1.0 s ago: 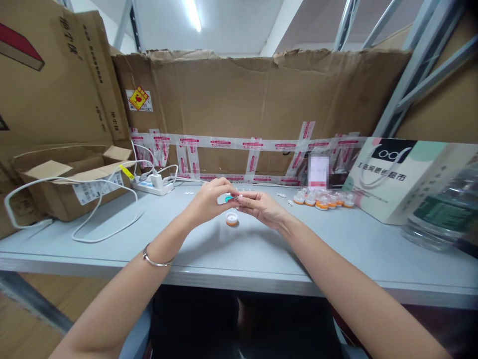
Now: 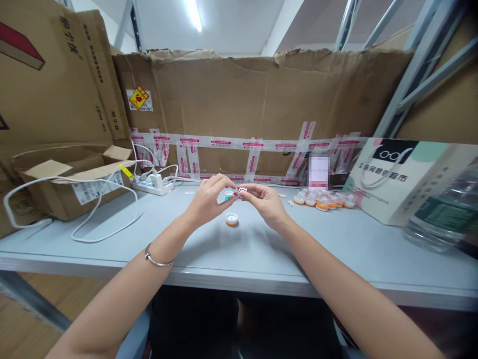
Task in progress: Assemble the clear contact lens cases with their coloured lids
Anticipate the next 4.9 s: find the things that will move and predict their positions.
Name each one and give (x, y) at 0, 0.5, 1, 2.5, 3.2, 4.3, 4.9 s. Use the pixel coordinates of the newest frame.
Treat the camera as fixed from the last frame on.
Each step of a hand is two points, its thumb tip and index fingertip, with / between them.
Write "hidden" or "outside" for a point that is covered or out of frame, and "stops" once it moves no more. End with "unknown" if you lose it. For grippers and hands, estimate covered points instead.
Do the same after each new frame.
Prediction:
orange case base with white insert: (232, 219) (232, 218) (246, 216) (244, 216) (240, 209) (241, 195) (240, 195)
small white spotted piece: (242, 190) (242, 192) (248, 203) (245, 212) (241, 203) hidden hidden
left hand: (236, 196)/(236, 190) (237, 225)/(231, 216) (249, 225)/(247, 216) (250, 224)/(241, 219) (246, 214)/(243, 212) (247, 198)/(251, 197) (246, 197)/(249, 198)
right hand: (240, 194)/(238, 188) (241, 193)/(243, 190) (248, 205)/(250, 201) (254, 188)/(254, 184) (245, 178)/(250, 174) (245, 186)/(243, 178) (243, 189)/(243, 182)

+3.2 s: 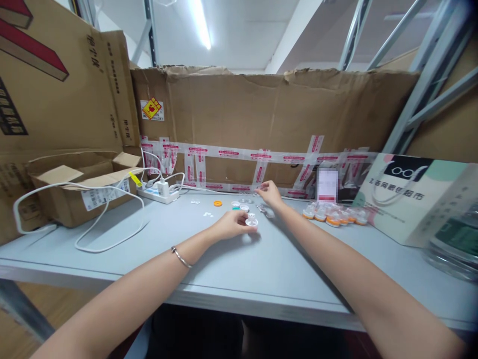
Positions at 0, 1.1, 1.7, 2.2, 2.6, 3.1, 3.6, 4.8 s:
orange case base with white insert: (252, 223) (257, 210) (256, 211) (254, 210) (248, 204) stops
clear plastic case cover: (258, 192) (258, 200) (258, 200) (253, 204) (243, 196) stops
left hand: (258, 230)/(253, 226) (262, 214)/(265, 212) (261, 212)/(264, 214) (264, 216)/(265, 211) (253, 204)/(253, 203) (255, 208)/(257, 209) stops
right hand: (254, 190)/(259, 186) (261, 202)/(259, 193) (258, 204)/(258, 197) (254, 204)/(252, 198) (254, 203)/(246, 206) (256, 205)/(249, 208) (254, 206)/(249, 208) (258, 205)/(250, 208)

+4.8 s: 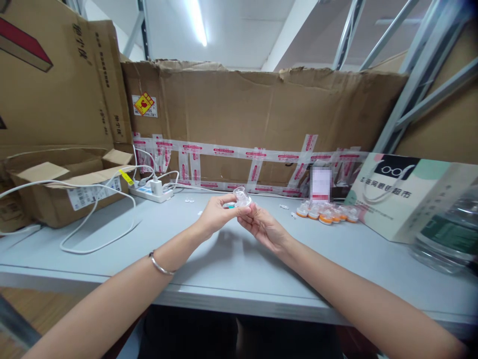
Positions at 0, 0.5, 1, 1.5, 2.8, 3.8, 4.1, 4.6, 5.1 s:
orange case base with white insert: (243, 203) (242, 203) (261, 207) (321, 218) hidden hidden hidden hidden hidden
clear plastic case cover: (239, 193) (239, 194) (262, 200) (321, 210) hidden hidden hidden hidden hidden
orange round lid: (214, 201) (214, 201) (214, 201) (214, 201) (214, 201) (214, 201) (214, 204) (233, 205) (248, 229)
left hand: (250, 209)/(250, 204) (248, 209)/(248, 204) (252, 221)/(246, 203) (228, 194)/(227, 194) (236, 220)/(240, 220) (210, 199)/(211, 199) (212, 207)/(214, 206) (228, 208)/(230, 211) (242, 230)/(246, 236)
right hand: (251, 203)/(244, 206) (248, 204)/(242, 207) (259, 207)/(261, 201) (317, 221)/(322, 213) (310, 205)/(319, 197) (269, 219)/(272, 216) (268, 220)/(270, 214) stops

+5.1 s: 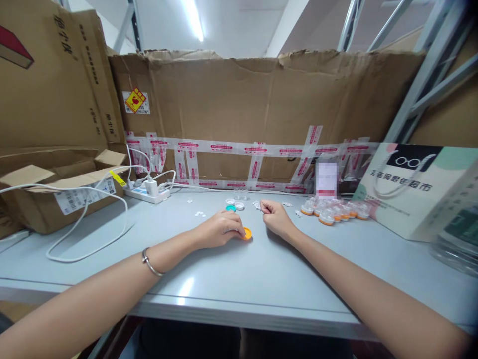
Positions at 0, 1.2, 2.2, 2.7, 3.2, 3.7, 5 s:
orange round lid: (246, 233) (240, 234) (237, 233) stops
left hand: (241, 234)/(246, 241) (167, 224)/(171, 224) (233, 225)/(234, 227) (237, 229)/(237, 231) (233, 221)/(237, 224) (234, 225)/(230, 229) (235, 227)/(231, 228)
right hand: (270, 220)/(271, 214) (269, 224)/(269, 217) (241, 239)/(238, 230) (238, 237)/(237, 229) (236, 239)/(236, 227) (240, 225)/(241, 228) (234, 229)/(240, 229)

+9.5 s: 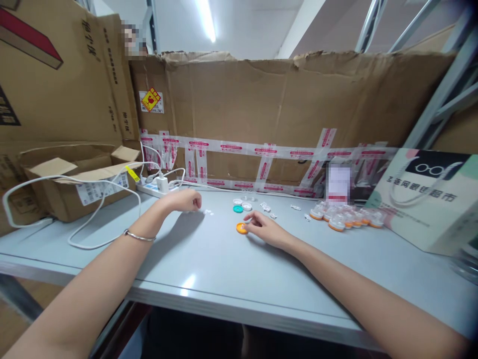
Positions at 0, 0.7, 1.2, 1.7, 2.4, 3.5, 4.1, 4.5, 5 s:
small white plastic lever: (208, 211) (207, 211) (242, 222) (238, 226) hidden hidden hidden hidden hidden
small white plastic lever: (211, 213) (211, 213) hidden hidden (210, 212) (243, 212) (248, 227) (245, 228) hidden
left hand: (198, 211)/(200, 211) (206, 213)/(206, 213) (236, 224)/(239, 225) (235, 230)/(238, 233) (206, 212)/(209, 210) (244, 213)/(243, 214) (241, 236)/(244, 226) stops
right hand: (244, 227)/(244, 222) (244, 234)/(241, 226) (242, 234)/(240, 226) (242, 235)/(240, 227) (242, 236)/(241, 225) (246, 215)/(242, 213) (250, 228)/(249, 231) (248, 229)/(245, 233) (249, 231)/(245, 235)

